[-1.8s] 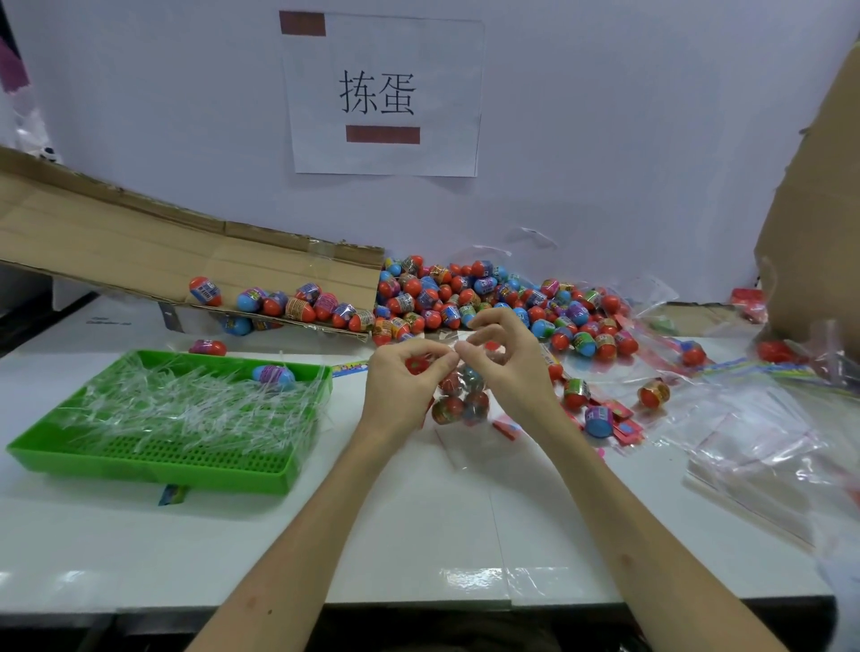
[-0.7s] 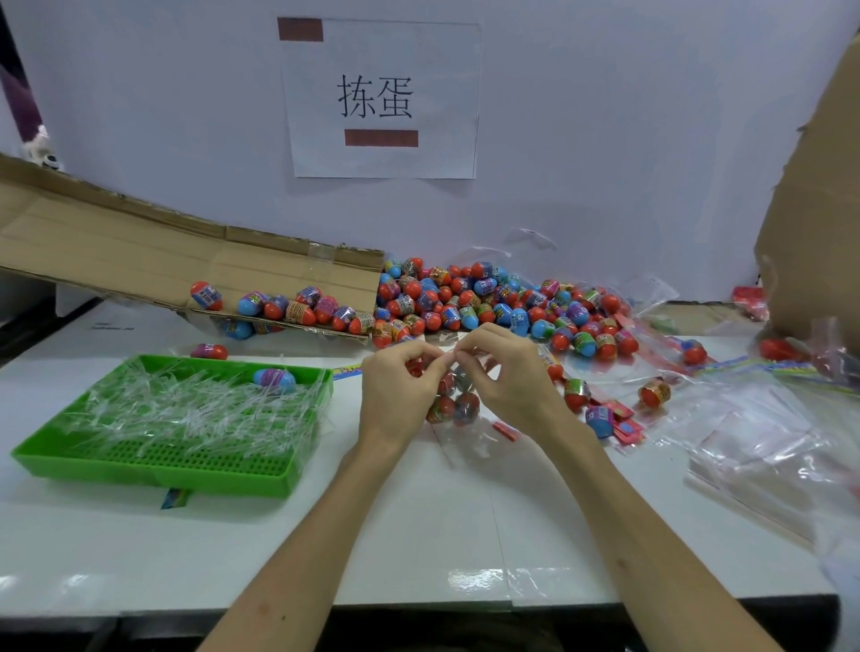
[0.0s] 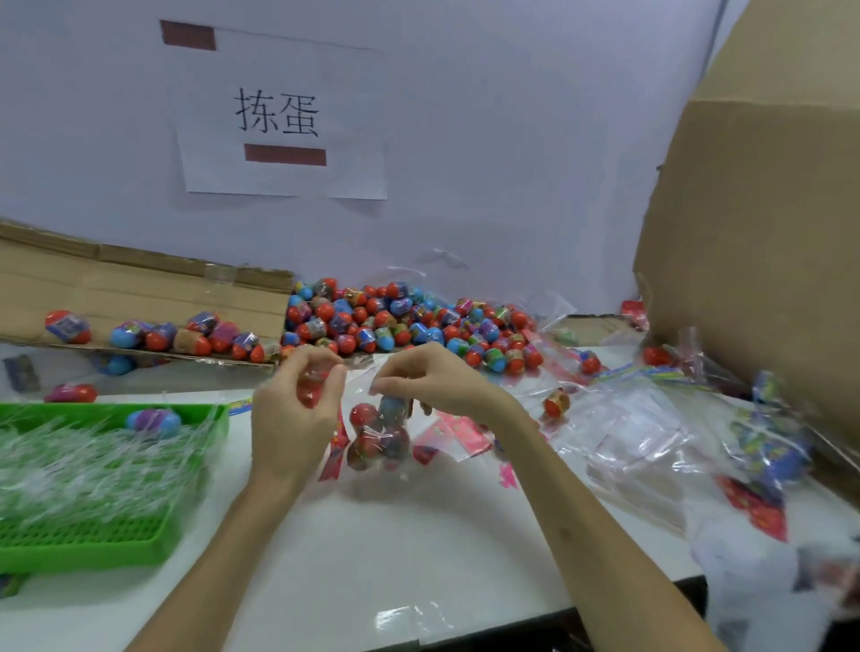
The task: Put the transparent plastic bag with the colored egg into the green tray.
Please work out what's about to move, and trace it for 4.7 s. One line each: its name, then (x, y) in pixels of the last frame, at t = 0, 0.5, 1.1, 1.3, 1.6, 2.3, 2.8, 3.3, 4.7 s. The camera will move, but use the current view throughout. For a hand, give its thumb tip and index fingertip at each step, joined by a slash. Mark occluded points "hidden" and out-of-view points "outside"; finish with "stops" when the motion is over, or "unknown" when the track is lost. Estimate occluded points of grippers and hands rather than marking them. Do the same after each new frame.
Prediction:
clear plastic bag with red header: hidden (412, 421) (381, 437) (370, 422) (373, 395) (351, 387) (348, 364) (353, 335) (288, 371)
left hand: (341, 370)/(344, 372) (303, 361)/(323, 365) (349, 407)/(366, 398) (347, 401)/(344, 381) (356, 386)/(343, 383) (341, 384)/(345, 388) (351, 359)/(383, 365) (381, 376)/(384, 385) (310, 356)/(321, 347)
right hand: (373, 382)/(369, 392) (530, 294)/(531, 284) (374, 438)/(371, 409) (382, 417)/(377, 407) (381, 380)/(376, 364) (351, 395)/(353, 362) (372, 378)/(360, 357) (388, 355)/(388, 356) (351, 392)/(344, 394)

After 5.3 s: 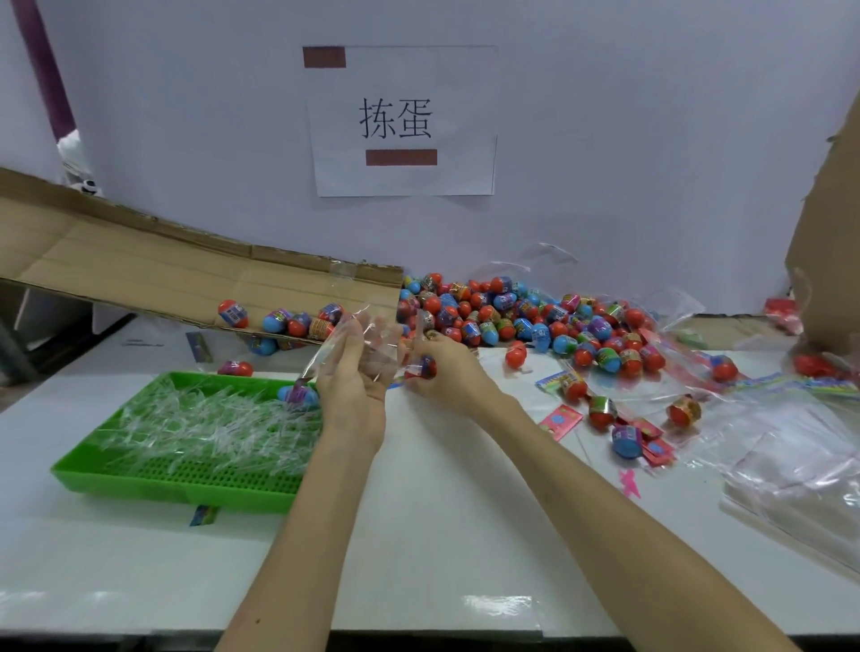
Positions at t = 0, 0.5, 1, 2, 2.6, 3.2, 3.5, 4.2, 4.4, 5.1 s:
clear plastic bag with red header: (356, 348) (365, 348) (380, 350) (397, 343) (385, 352) (383, 352) (364, 346) (372, 347) (366, 348) (396, 352)
handful of red and blue toy eggs: (423, 366) (461, 345) (440, 361) (434, 364) (424, 349) (406, 362) (393, 361) (393, 355) (389, 356) (414, 368)
blue toy egg with green label: hidden hidden hidden hidden hidden hidden hidden (481, 310) (478, 316) (458, 355)
left hand: (359, 321)/(374, 317) (368, 324)/(378, 319) (370, 322)/(393, 317) (410, 333)/(418, 318) (395, 335)/(409, 336) (422, 348)/(426, 340) (406, 344)/(405, 337) (409, 345)/(412, 337) (405, 343)/(405, 334) (441, 359)/(447, 354)
right hand: (405, 380)/(406, 364) (484, 316)/(454, 325) (446, 340)/(443, 314) (449, 354)/(436, 347) (463, 349)/(463, 316) (446, 360)/(429, 342) (483, 348)/(485, 318) (462, 314)/(467, 306) (471, 312)/(472, 297) (450, 357)/(455, 341)

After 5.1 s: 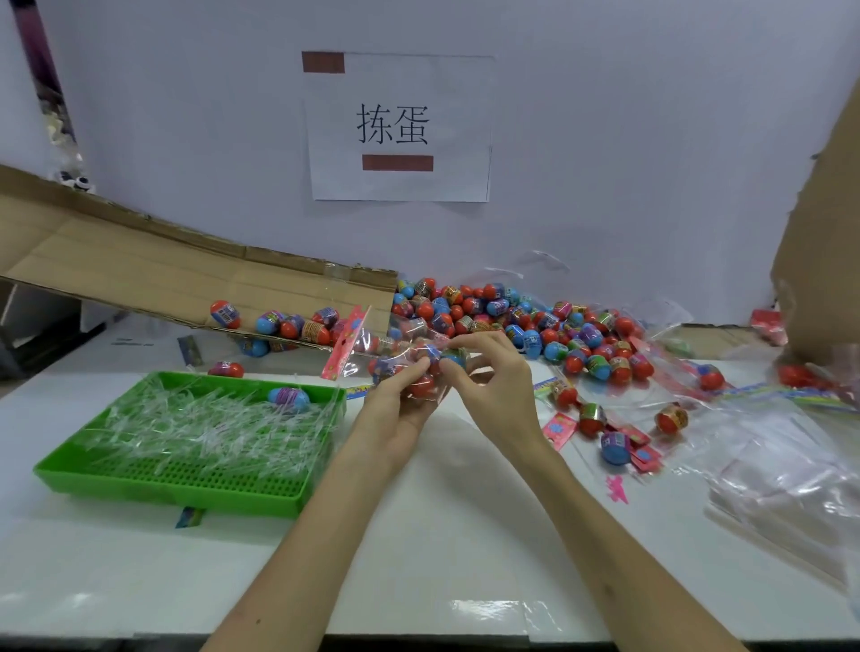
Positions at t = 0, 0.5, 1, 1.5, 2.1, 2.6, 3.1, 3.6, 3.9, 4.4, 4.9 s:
clear plastic bag with red header: (388, 355) (378, 354) (393, 351) (395, 349) (405, 337) (383, 352) (381, 355) (374, 359) (371, 355) (406, 348) (487, 370)
handful of red and blue toy eggs: (406, 371) (396, 369) (397, 365) (388, 360) (401, 346) (367, 358) (366, 361) (361, 364) (359, 361) (389, 352) (486, 388)
blue toy egg with green label: (450, 359) (429, 359) (409, 340) (407, 334) (432, 329) (399, 338) (397, 338) (394, 344) (389, 337) (418, 331) (485, 354)
left hand: (433, 363)/(439, 358) (421, 356)/(433, 353) (427, 356)/(440, 354) (421, 348)/(439, 349) (448, 360)/(464, 361) (417, 358)/(428, 348) (410, 338)/(434, 340) (409, 356)/(433, 351) (403, 350)/(428, 338) (418, 337)/(451, 347) (494, 387)/(441, 334)
right hand: (442, 361)/(448, 345) (440, 365)/(440, 351) (446, 369)/(428, 351) (424, 371)/(435, 381) (447, 361)/(451, 362) (428, 369)/(437, 366) (416, 384)/(426, 382) (417, 389)/(422, 384) (421, 382)/(428, 378) (466, 348)/(469, 347) (529, 330)/(531, 329)

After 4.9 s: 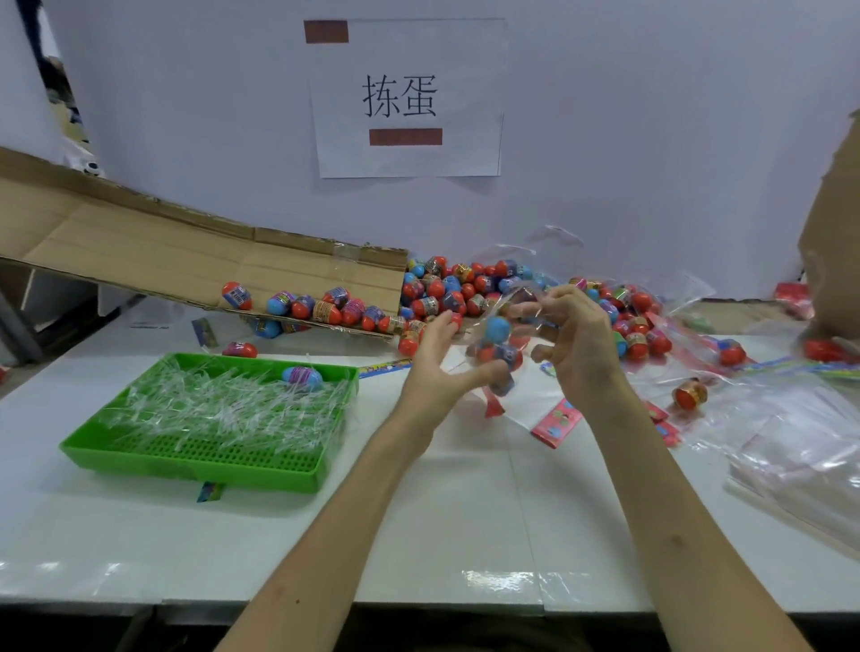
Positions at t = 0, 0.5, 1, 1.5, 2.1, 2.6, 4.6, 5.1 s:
clear plastic bag with red header: (500, 347) (458, 362) (458, 360) (456, 363) (459, 377) (465, 393) hidden (455, 401)
handful of red and blue toy eggs: (499, 364) (469, 375) (463, 375) (464, 376) (468, 387) (469, 404) hidden (459, 406)
blue toy egg with green label: (497, 331) (437, 345) (441, 359) (434, 355) (441, 363) (463, 373) hidden (437, 383)
thin clear adhesive backing strip: hidden hidden hidden hidden (461, 307) (468, 325) (207, 430) hidden
left hand: (507, 363)/(453, 311) (486, 345)/(465, 345) (445, 336)/(456, 334) (420, 317)/(433, 315) (425, 330)/(435, 318) (446, 340)/(466, 323) unknown
right hand: (542, 305)/(545, 304) (472, 319)/(466, 310) (469, 337)/(460, 328) (468, 332)/(468, 335) (483, 330)/(498, 314) (460, 330)/(464, 316) (244, 444)/(203, 440) (422, 292)/(400, 295)

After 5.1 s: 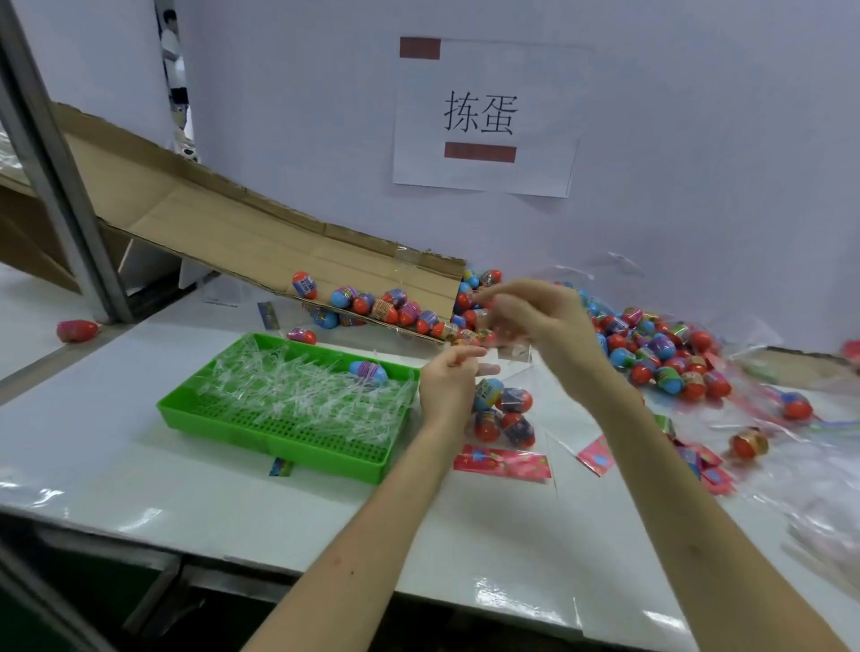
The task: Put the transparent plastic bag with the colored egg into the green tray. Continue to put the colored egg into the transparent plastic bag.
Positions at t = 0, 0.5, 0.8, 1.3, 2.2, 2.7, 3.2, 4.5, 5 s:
clear plastic bag with red header: (503, 414) (508, 400) (513, 394) (529, 385) (545, 404) (551, 405) (556, 397) (555, 377) hidden
handful of red and blue toy eggs: (507, 419) (514, 404) (519, 399) (534, 389) (547, 407) (553, 407) (556, 399) (560, 375) hidden
blue toy egg with green label: (486, 394) (494, 378) (495, 375) (511, 363) (532, 375) (532, 377) (530, 368) (546, 346) hidden
left hand: (470, 360)/(488, 353) (477, 343)/(490, 330) (474, 336)/(487, 324) (517, 345)/(524, 331) (524, 369)/(528, 379) (523, 370)/(526, 383) (545, 394)/(513, 375) (520, 368)/(523, 336) (506, 369)/(512, 352)
right hand: (490, 304)/(470, 304) (539, 368)/(533, 367) (530, 362)/(528, 356) (544, 360)/(541, 354) (576, 372)/(593, 381) (574, 383)/(588, 385) (594, 367)/(586, 378) (573, 360)/(564, 363) (654, 345)/(647, 331)

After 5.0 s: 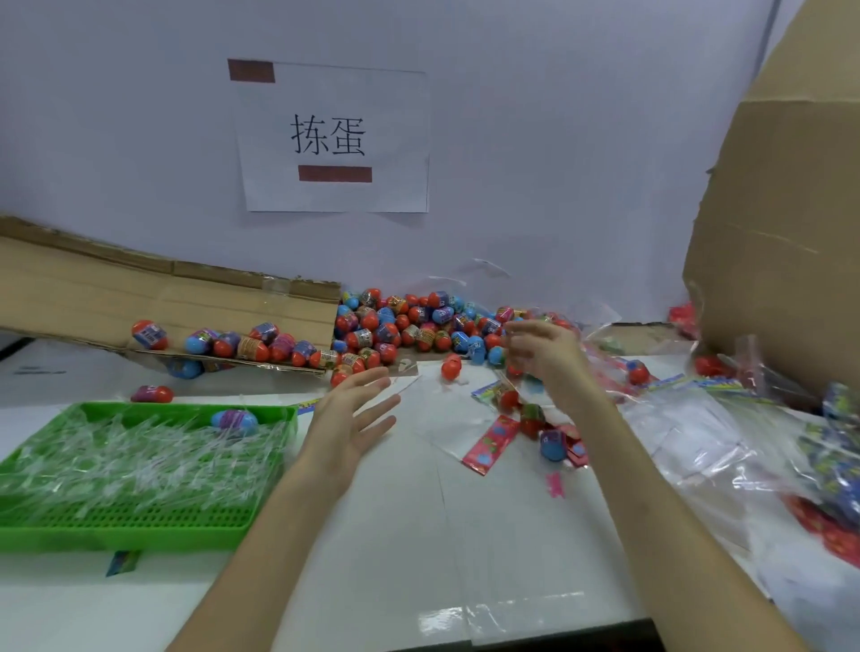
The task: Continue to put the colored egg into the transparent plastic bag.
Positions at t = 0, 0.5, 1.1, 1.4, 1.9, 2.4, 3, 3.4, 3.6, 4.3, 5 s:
clear plastic bag with red header: (457, 430) (441, 421) (403, 384) (396, 388) (395, 395) (312, 346) (260, 334) (241, 350) (245, 352) (309, 355) (391, 392)
handful of red toy eggs: hidden hidden hidden hidden hidden (362, 347) (362, 347) (351, 353) (360, 362) (425, 333) (468, 326)
left hand: (383, 389)/(388, 371) (367, 402)/(374, 385) (376, 394)/(384, 394) (396, 399)/(391, 400) (414, 392)/(396, 404) (317, 359)/(325, 355) (297, 358)/(301, 366) (299, 357)/(301, 364) (297, 357)/(300, 362) (353, 364)/(345, 374) (389, 383)/(397, 387)
right hand: (518, 340)/(511, 328) (441, 410)/(432, 407) (437, 404)/(413, 388) (419, 395)/(416, 383) (424, 380)/(436, 383) (420, 396)/(418, 428) (336, 348)/(379, 309) (349, 360)/(357, 346) (357, 382)/(367, 363) (452, 327)/(423, 326) (490, 316)/(467, 315)

